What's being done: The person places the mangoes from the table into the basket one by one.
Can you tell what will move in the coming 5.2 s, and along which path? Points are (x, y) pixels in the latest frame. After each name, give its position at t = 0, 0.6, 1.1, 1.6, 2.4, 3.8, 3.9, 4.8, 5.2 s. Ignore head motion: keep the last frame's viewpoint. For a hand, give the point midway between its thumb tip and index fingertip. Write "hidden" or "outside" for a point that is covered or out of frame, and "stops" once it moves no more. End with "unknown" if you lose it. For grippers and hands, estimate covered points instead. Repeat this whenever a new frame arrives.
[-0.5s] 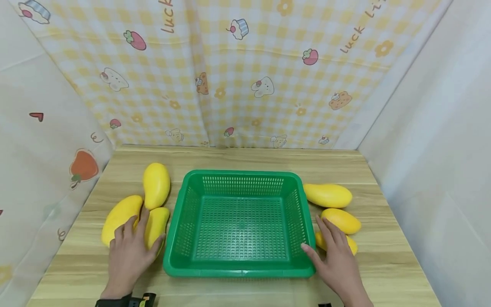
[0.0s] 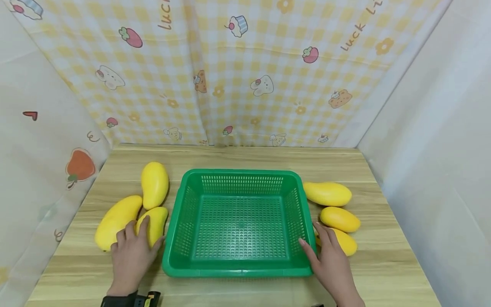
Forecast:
yellow mango: (151, 229) (150, 228) (152, 228) (146, 219) (152, 202) (174, 183) (176, 184) (197, 183) (205, 183)
left hand: (151, 230) (150, 229) (150, 227) (141, 219) (146, 201) (170, 183) (172, 183) (192, 184) (197, 183)
right hand: (306, 232) (305, 244) stops

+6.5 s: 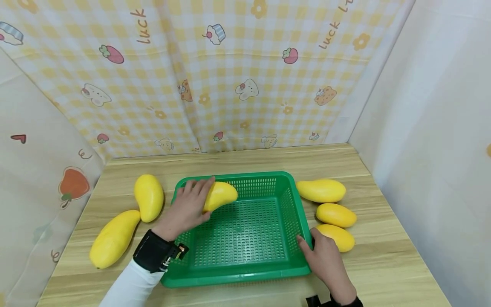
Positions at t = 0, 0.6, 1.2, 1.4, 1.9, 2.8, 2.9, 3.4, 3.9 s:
yellow mango: (214, 196) (216, 197) (217, 201) (217, 202) (218, 204) stops
left hand: (209, 197) (213, 199) (215, 203) (216, 205) (217, 207) stops

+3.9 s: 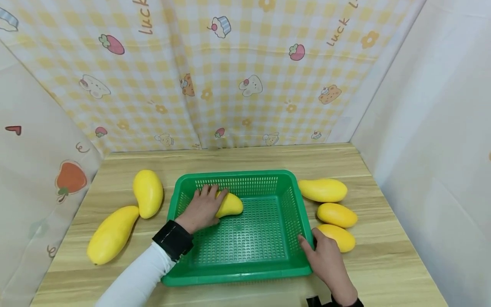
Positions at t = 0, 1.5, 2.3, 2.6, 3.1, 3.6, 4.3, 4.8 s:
left hand: (220, 207) (203, 189) (165, 171) (154, 171) (146, 176) (144, 179) (144, 185) (145, 187)

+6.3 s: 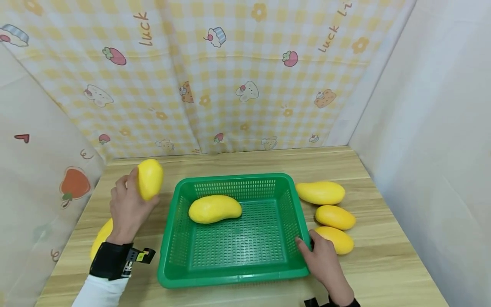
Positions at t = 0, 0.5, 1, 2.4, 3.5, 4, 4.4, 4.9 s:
yellow mango: (150, 181) (170, 173) (191, 176) (241, 191) (261, 204) (263, 208) stops
left hand: (141, 183) (161, 176) (183, 178) (237, 193) (259, 206) (262, 209) (263, 211) (265, 213)

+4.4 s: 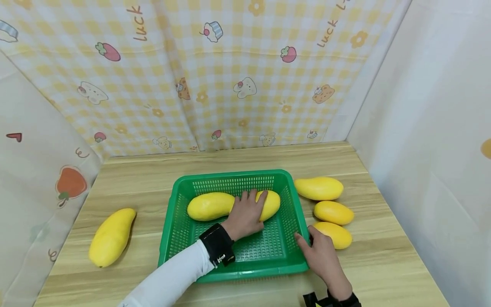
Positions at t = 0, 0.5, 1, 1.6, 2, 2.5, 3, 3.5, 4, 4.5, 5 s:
left hand: (262, 208) (263, 209) (264, 207) (262, 208) (263, 207) (262, 207) (259, 208) (244, 205) (215, 207) (187, 207) (153, 212)

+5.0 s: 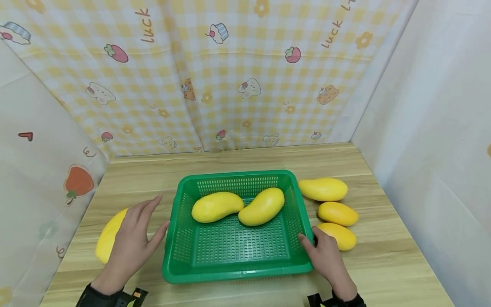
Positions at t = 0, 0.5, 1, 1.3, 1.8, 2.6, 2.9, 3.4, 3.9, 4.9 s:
long yellow mango: (116, 235) (116, 235) (119, 234) (120, 233) (118, 233) (121, 231) (122, 230) (123, 227) (126, 219) (178, 207)
left hand: (159, 210) (134, 216) (117, 228) (112, 233) (104, 238) (110, 236) (111, 238) (111, 236) (114, 230) (164, 213)

